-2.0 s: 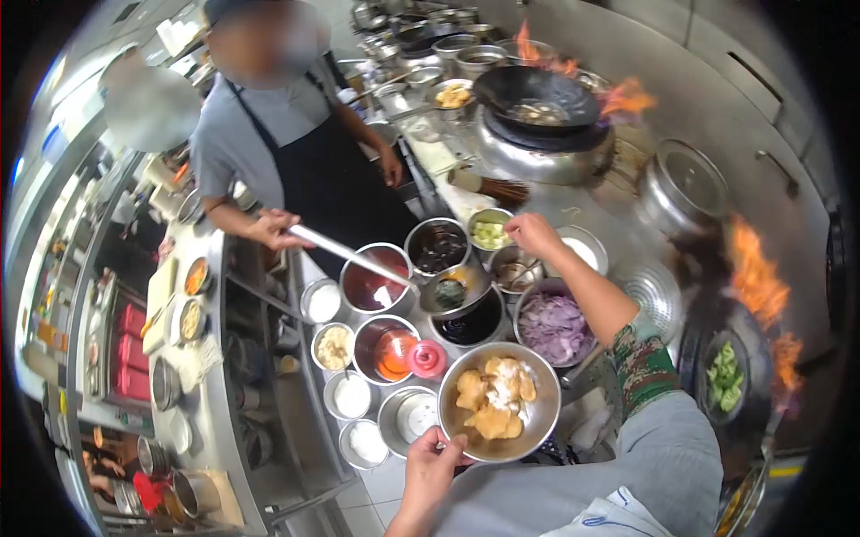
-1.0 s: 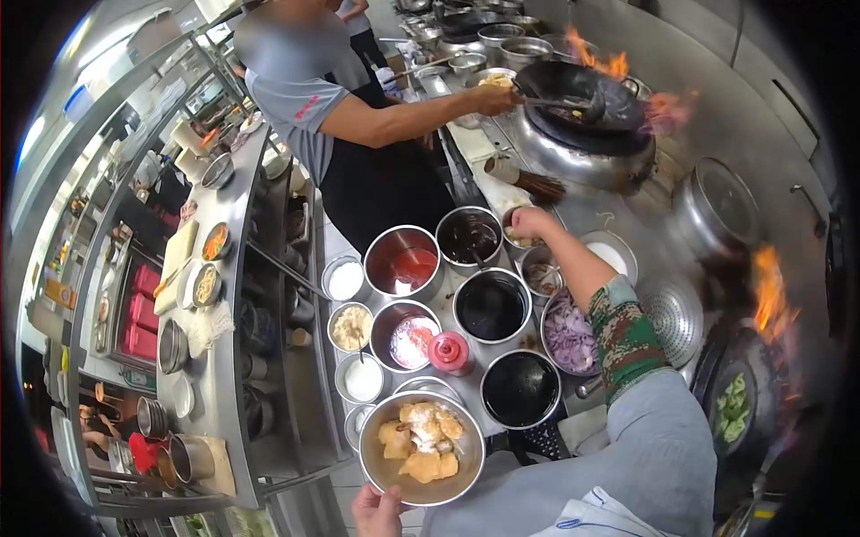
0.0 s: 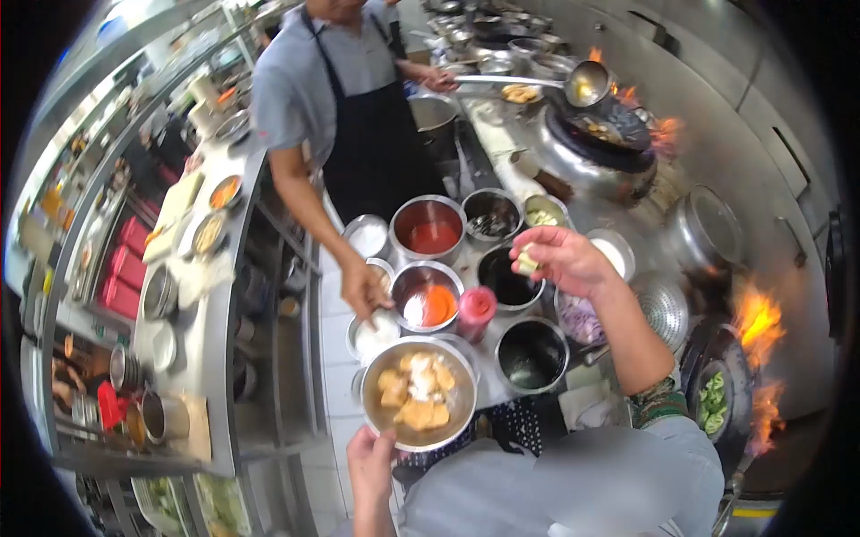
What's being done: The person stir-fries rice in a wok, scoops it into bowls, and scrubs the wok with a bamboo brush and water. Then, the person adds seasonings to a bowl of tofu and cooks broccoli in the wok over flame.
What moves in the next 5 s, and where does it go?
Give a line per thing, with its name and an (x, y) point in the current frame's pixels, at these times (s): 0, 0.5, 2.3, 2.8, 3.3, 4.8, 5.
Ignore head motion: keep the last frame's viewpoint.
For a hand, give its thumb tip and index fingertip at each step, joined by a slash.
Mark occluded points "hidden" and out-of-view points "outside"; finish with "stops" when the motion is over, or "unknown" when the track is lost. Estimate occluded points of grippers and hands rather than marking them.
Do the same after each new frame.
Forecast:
steel bowl of tofu: (418, 393) (311, 478) (202, 362) (202, 362) hidden hidden hidden
handful of chopped scallions: (527, 262) (303, 467) hidden hidden hidden hidden hidden
long steel ladle with wooden handle: hidden hidden hidden hidden hidden (785, 346) (759, 260)
left hand: (391, 430)/(393, 435) (299, 508)/(302, 518) (373, 527)/(380, 527) (395, 517)/(395, 509) (471, 502)/(465, 493) (622, 478)/(631, 451) (592, 458)/(597, 433)
right hand: (534, 250)/(519, 243) (302, 458)/(292, 453) (451, 454)/(451, 444) (489, 478)/(490, 473) (537, 516)/(541, 511) (764, 415)/(768, 398) (743, 299)/(744, 294)

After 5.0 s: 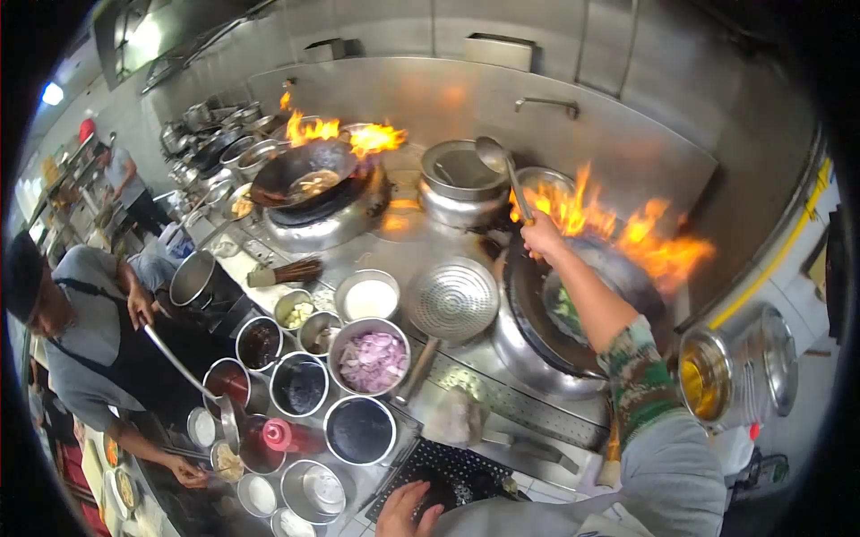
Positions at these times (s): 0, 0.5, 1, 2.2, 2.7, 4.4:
long steel ladle with wooden handle: (513, 181) (471, 180) (496, 161) (493, 193) (555, 169) hidden
left hand: (445, 509)/(432, 488) (387, 501)/(376, 478) (432, 503)/(418, 486) (403, 531)/(392, 513) (418, 519)/(404, 502) unknown
right hand: (524, 229)/(523, 223) (499, 173)/(501, 176) (514, 196)/(512, 187) (494, 209)/(494, 211) (584, 161)/(588, 166) unknown

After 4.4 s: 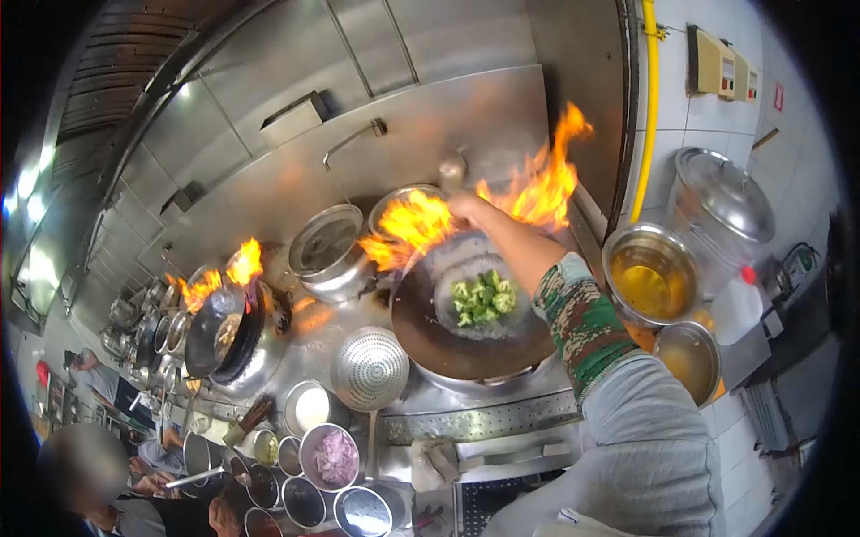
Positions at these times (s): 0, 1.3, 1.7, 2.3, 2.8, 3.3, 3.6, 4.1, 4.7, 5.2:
long steel ladle with wooden handle: hidden hidden (612, 156) (461, 197) (343, 258) (342, 256) (337, 259) (343, 282) (401, 349) (420, 343)

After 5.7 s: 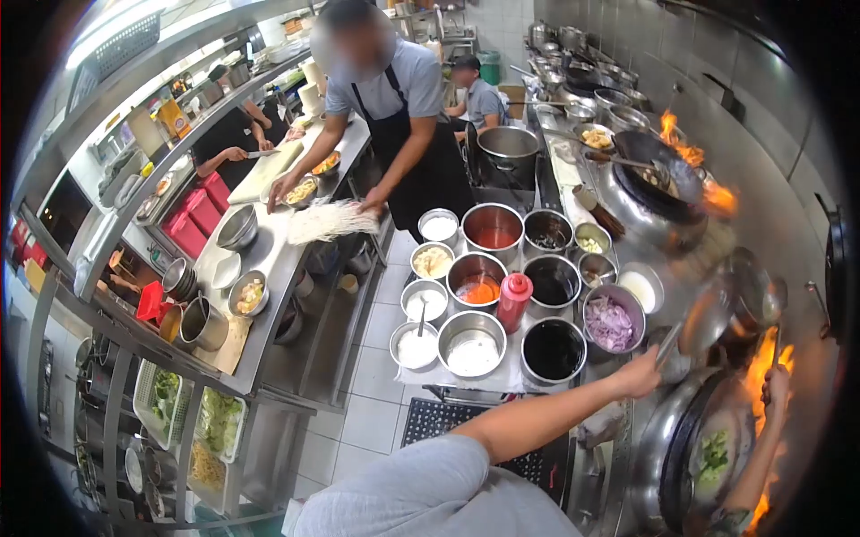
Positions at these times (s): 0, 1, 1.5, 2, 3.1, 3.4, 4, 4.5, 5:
long steel ladle with wooden handle: (778, 342) hidden hidden outside hidden hidden hidden hidden hidden
perforated steel skimmer with wooden handle: (704, 320) (672, 361) stops
bamboo wok brush: outside outside outside outside outside outside outside (644, 513) outside
grey dish cloth: (603, 422) (603, 422) (603, 422) (603, 422) (603, 422) (603, 422) (608, 426) (604, 419) (577, 445)
left hand: (652, 371)/(658, 348) (606, 388)/(603, 375) (611, 422)/(623, 403) (602, 415)/(614, 394) (565, 439)/(577, 430) (584, 431)/(596, 419) (611, 425)/(622, 409) (614, 431)/(613, 415) (586, 457)/(588, 447)

